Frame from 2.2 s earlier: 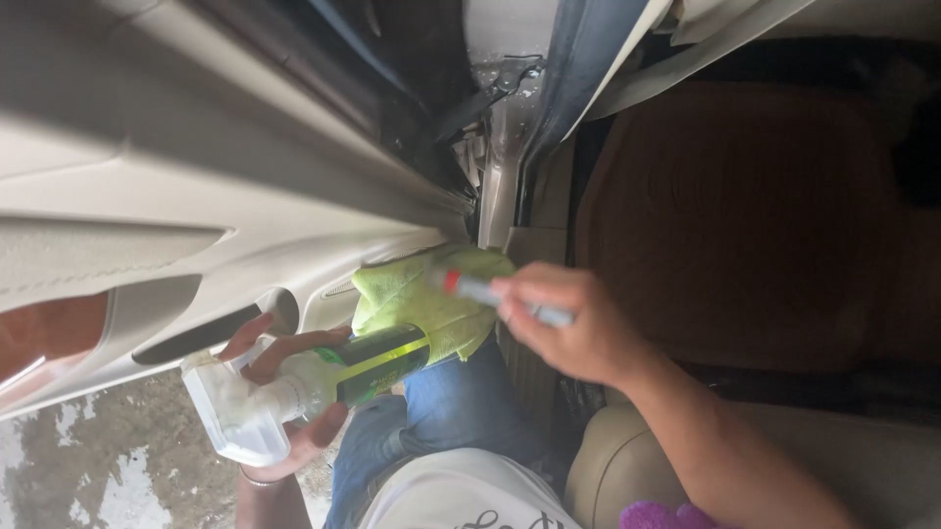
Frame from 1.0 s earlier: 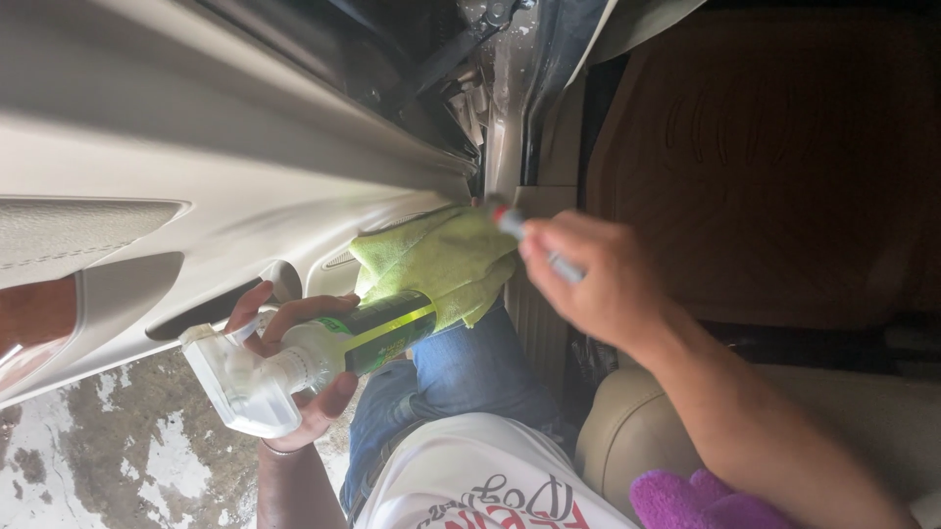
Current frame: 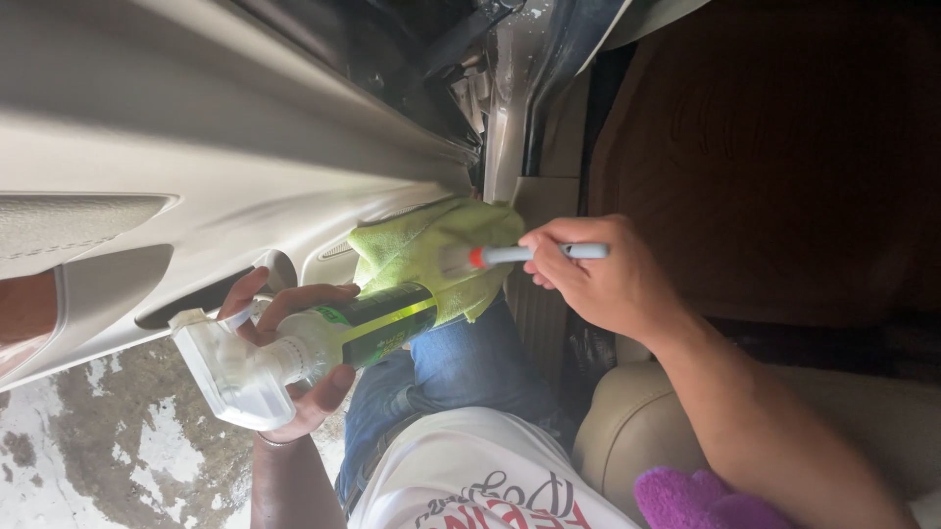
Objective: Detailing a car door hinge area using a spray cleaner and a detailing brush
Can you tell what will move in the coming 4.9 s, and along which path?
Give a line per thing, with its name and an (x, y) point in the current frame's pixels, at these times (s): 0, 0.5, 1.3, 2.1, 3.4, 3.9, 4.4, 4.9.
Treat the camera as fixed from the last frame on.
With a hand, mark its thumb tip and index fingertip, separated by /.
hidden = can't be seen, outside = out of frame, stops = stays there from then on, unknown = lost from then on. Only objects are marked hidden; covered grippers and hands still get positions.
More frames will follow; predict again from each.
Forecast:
grey detailing brush with red collar: (520, 254) (518, 254) (511, 259) (496, 126) (535, 121) (557, 124) (539, 186) (554, 252)
spray bottle of green cleaner: (306, 344) (306, 345) (306, 350) (307, 373) (328, 341) (314, 326) (322, 320) (327, 362)
left hand: (346, 365)/(266, 283) (353, 363)/(292, 288) (351, 373)/(266, 278) (359, 385)/(249, 327) (361, 373)/(339, 307) (354, 345)/(331, 285) (274, 297)/(286, 273) (367, 383)/(275, 298)
right hand: (531, 242)/(524, 263) (531, 244)/(518, 253) (518, 273)/(502, 262) (513, 155)/(485, 136) (538, 138)/(512, 139) (602, 154)/(553, 136) (563, 237)/(528, 221) (597, 324)/(548, 283)

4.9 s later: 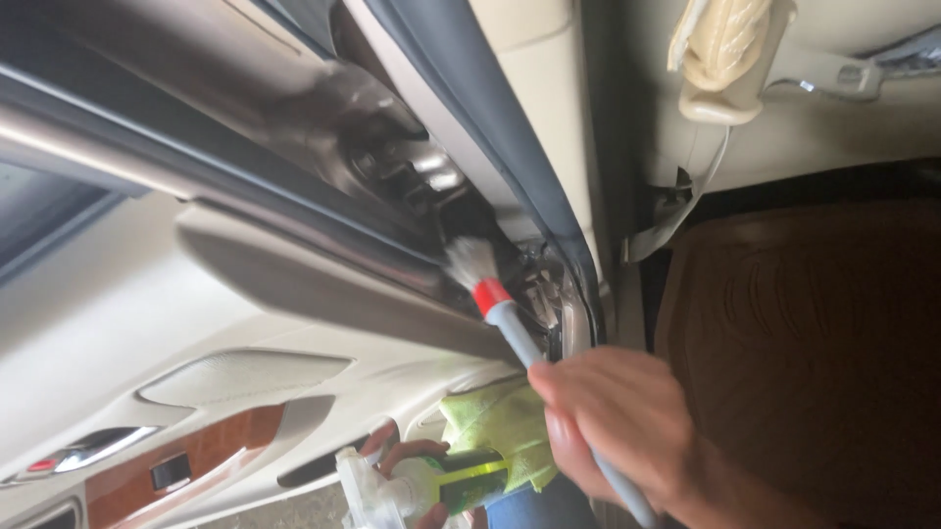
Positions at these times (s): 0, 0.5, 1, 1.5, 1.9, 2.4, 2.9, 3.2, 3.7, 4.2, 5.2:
grey detailing brush with red collar: (535, 367) (518, 361) (532, 344) (529, 337) (533, 332) (533, 334) (534, 394) (501, 386) (541, 366) (549, 346) (522, 383)
spray bottle of green cleaner: (419, 486) (416, 478) (427, 469) (438, 466) (443, 461) (442, 458) (434, 462) (435, 459) (434, 465) (425, 465) (407, 476)
left hand: (447, 509)/(392, 430) (438, 497)/(385, 424) (464, 486)/(409, 410) (462, 473)/(422, 412) (464, 469)/(426, 409) (468, 468)/(426, 403) (461, 473)/(418, 407) (462, 468)/(415, 407) (457, 475)/(405, 402) (451, 480)/(396, 412) (435, 491)/(380, 422)
right hand: (556, 403)/(538, 387) (588, 456)/(546, 407) (542, 353)/(535, 358) (535, 355)/(552, 382) (548, 352)/(532, 339) (549, 350)/(535, 339) (550, 413)/(561, 427) (554, 467)/(531, 419) (536, 358)/(568, 379) (549, 347)/(547, 362) (521, 361)/(519, 379)

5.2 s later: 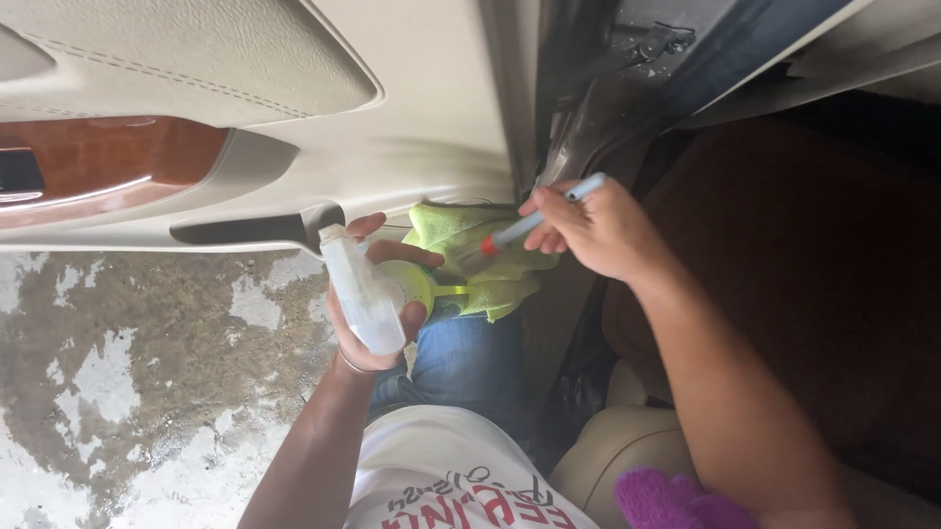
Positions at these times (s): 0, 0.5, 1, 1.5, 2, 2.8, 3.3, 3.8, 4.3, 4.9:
grey detailing brush with red collar: (528, 223) (559, 220) (554, 231) (537, 230) (707, 174) (686, 50) (753, 72) (707, 122) (901, 17) (909, 48)
spray bottle of green cleaner: (390, 291) (387, 289) (390, 289) (394, 283) (393, 291) (407, 287) (405, 287) (401, 290) (406, 292) (382, 314)
left hand: (423, 315)/(363, 218) (420, 308)/(364, 212) (425, 302)/(373, 230) (426, 298)/(384, 225) (424, 303)/(377, 229) (442, 304)/(398, 218) (438, 304)/(394, 218) (437, 306)/(391, 221) (440, 305)/(394, 220) (418, 326)/(369, 247)
right hand: (539, 199)/(523, 218) (566, 209)/(555, 224) (562, 209)/(547, 234) (541, 214)/(551, 252) (763, 178)/(706, 189) (670, 148)/(685, 77) (738, 187)/(746, 120) (707, 229)/(719, 165) (855, 201)/(928, 61) unknown

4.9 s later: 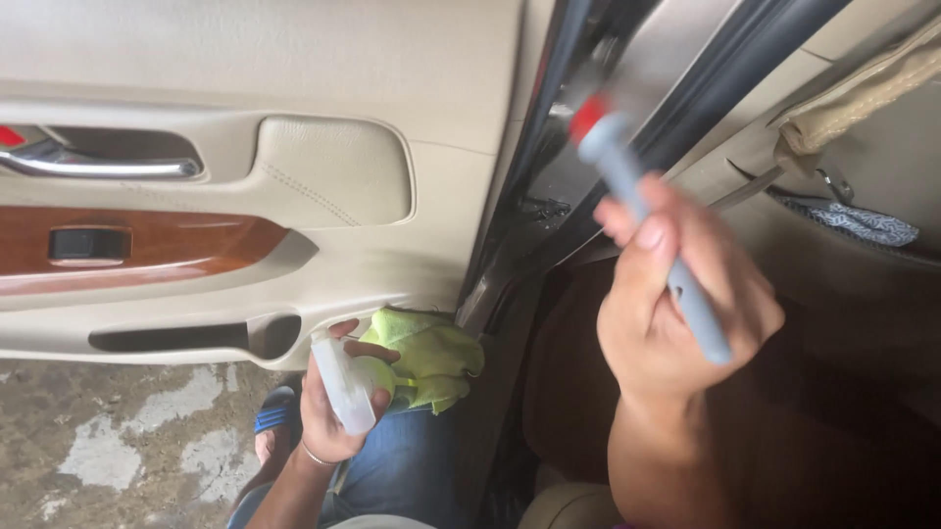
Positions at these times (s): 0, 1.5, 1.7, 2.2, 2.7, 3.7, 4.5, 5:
grey detailing brush with red collar: (632, 198) (656, 122) (643, 102) (652, 173) (593, 215) hidden (606, 203) (599, 240)
spray bottle of green cleaner: (359, 382) (459, 371) (465, 391) (460, 395) (460, 395) (462, 334) (484, 344) (464, 380)
left hand: (390, 392)/(353, 326) (474, 401)/(477, 318) (484, 419)/(482, 340) (475, 424)/(476, 341) (478, 428)/(474, 343) (468, 354)/(475, 297) (481, 381)/(485, 313) (488, 406)/(484, 347)
right hand: (664, 217)/(655, 186) (677, 104)/(662, 99) (652, 68)/(647, 80) (699, 161)/(676, 157) (613, 235)/(604, 231) unknown

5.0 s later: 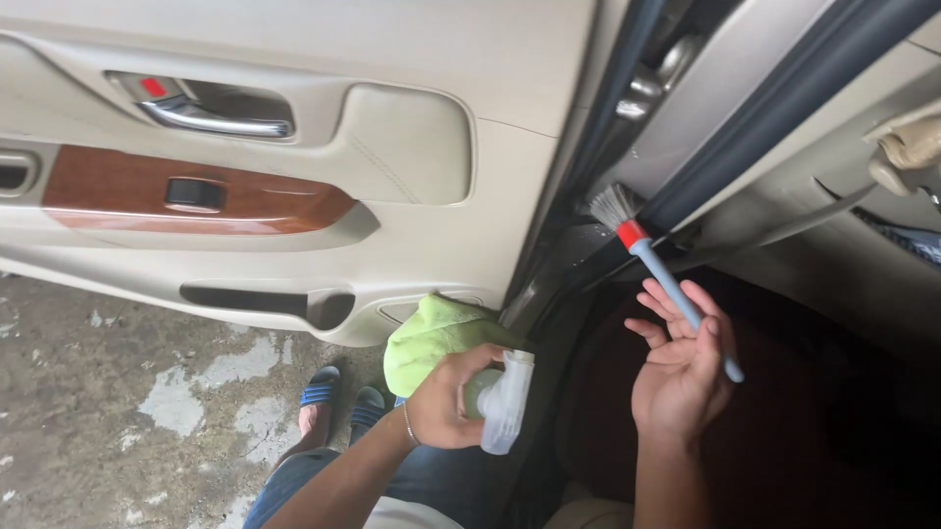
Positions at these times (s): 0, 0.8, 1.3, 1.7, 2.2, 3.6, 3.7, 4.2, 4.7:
grey detailing brush with red collar: (660, 273) (631, 272) (621, 272) (603, 273) (578, 281) (555, 292) (556, 292) (541, 325) (543, 319)
spray bottle of green cleaner: (494, 398) (495, 399) (497, 399) (495, 400) (501, 395) (514, 393) (515, 395) (504, 403) (513, 407)
right hand: (715, 321)/(685, 283) (675, 314)/(641, 283) (658, 313)/(626, 288) (611, 318)/(589, 297) (550, 345)/(547, 319) (527, 387)/(525, 326) (527, 391)/(525, 333) (502, 400)/(520, 354) (510, 386)/(532, 369)

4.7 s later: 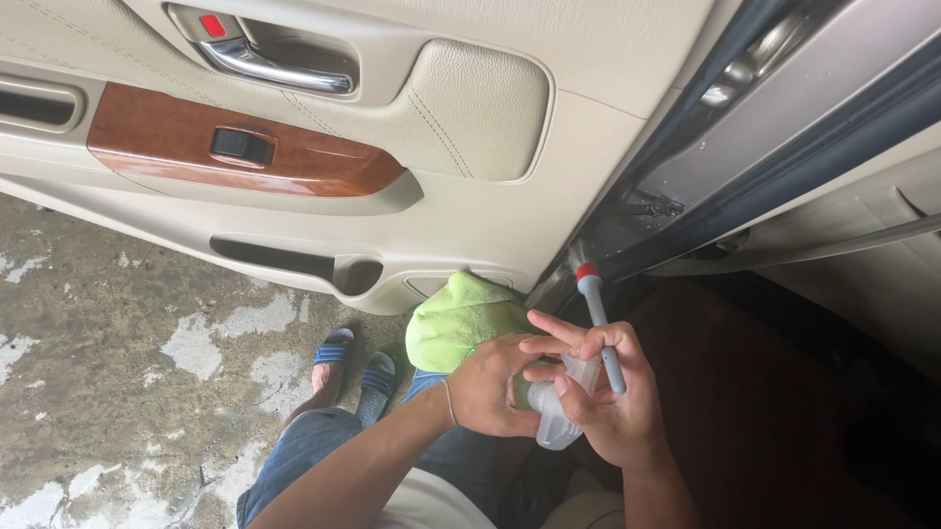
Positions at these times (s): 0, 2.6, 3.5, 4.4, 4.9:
grey detailing brush with red collar: (597, 312) (622, 334) (626, 320) (692, 205) (717, 206)
spray bottle of green cleaner: (551, 397) (577, 428) (558, 412) (491, 341) (499, 334)
left hand: (552, 419)/(567, 357) (528, 526)/(514, 502) (548, 443)/(574, 381) (521, 384)/(519, 322) (527, 374)/(520, 314)
right hand: (557, 378)/(581, 362) (601, 389)/(613, 380) (607, 388)/(616, 397) (694, 244)/(699, 211) (715, 248)/(720, 217)

